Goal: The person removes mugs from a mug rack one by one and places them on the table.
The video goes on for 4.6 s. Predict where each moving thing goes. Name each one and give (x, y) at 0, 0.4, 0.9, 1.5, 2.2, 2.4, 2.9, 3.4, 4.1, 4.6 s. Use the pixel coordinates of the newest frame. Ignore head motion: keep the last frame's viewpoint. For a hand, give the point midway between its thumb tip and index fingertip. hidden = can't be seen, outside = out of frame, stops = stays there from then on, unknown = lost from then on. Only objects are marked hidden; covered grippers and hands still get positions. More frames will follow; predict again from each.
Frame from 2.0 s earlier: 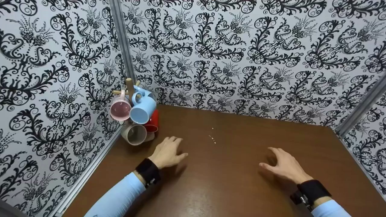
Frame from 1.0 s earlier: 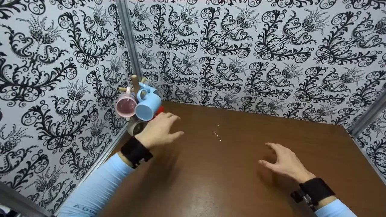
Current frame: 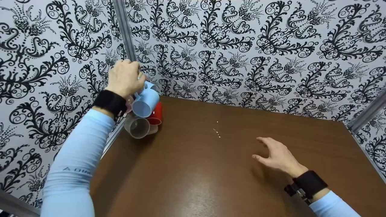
wooden mug rack with hanging mugs: (136, 105) (137, 106) (137, 106) (137, 105) (137, 105) (138, 105) (146, 104) (161, 106) (175, 106) (185, 106)
light blue mug with white interior: (145, 103) (145, 103) (145, 103) (145, 103) (145, 103) (146, 103) (154, 105) (168, 107) (183, 107) (195, 107)
beige mug: (137, 127) (137, 127) (137, 127) (137, 127) (137, 126) (137, 126) (145, 127) (160, 127) (172, 127) (183, 128)
left hand: (142, 76) (133, 73) (137, 76) (139, 78) (139, 76) (138, 76) (141, 75) (160, 78) (176, 76) (186, 77)
right hand: (256, 149) (247, 142) (230, 128) (195, 108) (161, 97) (158, 96) (158, 92) (167, 91) (183, 92) (194, 92)

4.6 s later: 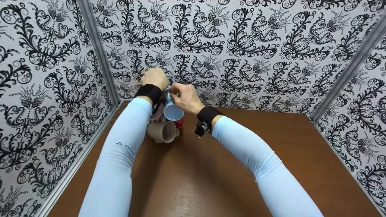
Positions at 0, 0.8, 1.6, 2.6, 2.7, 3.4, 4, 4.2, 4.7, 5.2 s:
wooden mug rack with hanging mugs: (163, 110) (179, 109) (197, 109) (200, 109) (200, 108) (205, 108) stops
light blue mug with white interior: (173, 110) (192, 109) (211, 108) (215, 107) (215, 107) (223, 107) stops
beige mug: (163, 131) (179, 130) (196, 130) (200, 129) (200, 129) (206, 129) stops
left hand: (163, 81) (181, 81) (199, 80) (204, 80) (205, 81) (211, 83) (208, 84) (205, 86) (190, 96) (176, 131)
right hand: (172, 95) (192, 95) (210, 93) (214, 93) (214, 93) (222, 92) (226, 92) (221, 95) stops

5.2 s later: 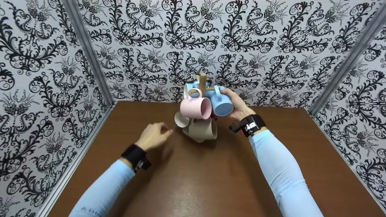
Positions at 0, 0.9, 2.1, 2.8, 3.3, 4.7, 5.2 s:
light blue mug with white interior: (221, 104) (224, 102) (230, 108) (228, 118) (222, 126) (218, 137) (216, 141)
left hand: (172, 131) (180, 150) (193, 149) (201, 143) (206, 137) (208, 144) (205, 149)
right hand: (218, 95) (222, 92) (231, 102) (229, 111) (223, 119) (216, 133) (214, 138)

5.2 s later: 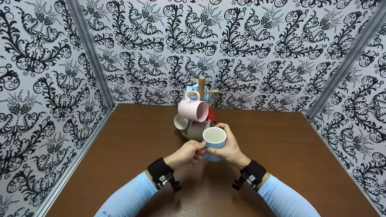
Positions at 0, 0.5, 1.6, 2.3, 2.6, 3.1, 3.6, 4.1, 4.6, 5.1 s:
light blue mug with white interior: (214, 143) (212, 145) (192, 144) (176, 142) (169, 143) (153, 141) (141, 142) (132, 143) (127, 145) (128, 150)
left hand: (203, 150) (200, 153) (181, 154) (165, 154) (159, 155) (145, 154) (135, 154) (124, 155) (119, 157) (120, 161)
right hand: (212, 140) (210, 142) (212, 144) (223, 143) (226, 144) (233, 145) (238, 149) (239, 152) stops

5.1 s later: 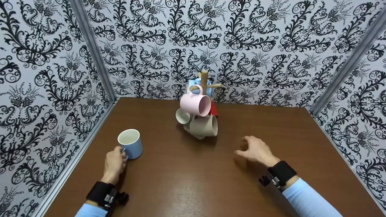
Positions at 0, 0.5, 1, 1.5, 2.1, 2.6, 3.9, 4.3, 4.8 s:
left hand: (122, 154) (123, 157) (121, 156) (121, 150) (145, 150) (158, 156) (163, 160) stops
right hand: (240, 148) (236, 147) (236, 145) (235, 143) (232, 141) (229, 138) (224, 128) (217, 126) (211, 128)

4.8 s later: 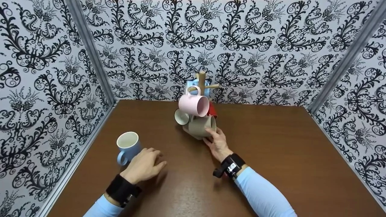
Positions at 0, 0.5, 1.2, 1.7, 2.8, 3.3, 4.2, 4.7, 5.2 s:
beige mug: (203, 126) (203, 126) (208, 126) (212, 125) (215, 125) (216, 126) (217, 129) (218, 134) (218, 136)
left hand: (164, 161) (166, 160) (164, 162) (163, 164) (164, 168) (165, 169) (168, 168) (173, 167) (179, 163)
right hand: (210, 128) (209, 128) (214, 125) (216, 122) (217, 119) (217, 120) (218, 124) (219, 128) (219, 130)

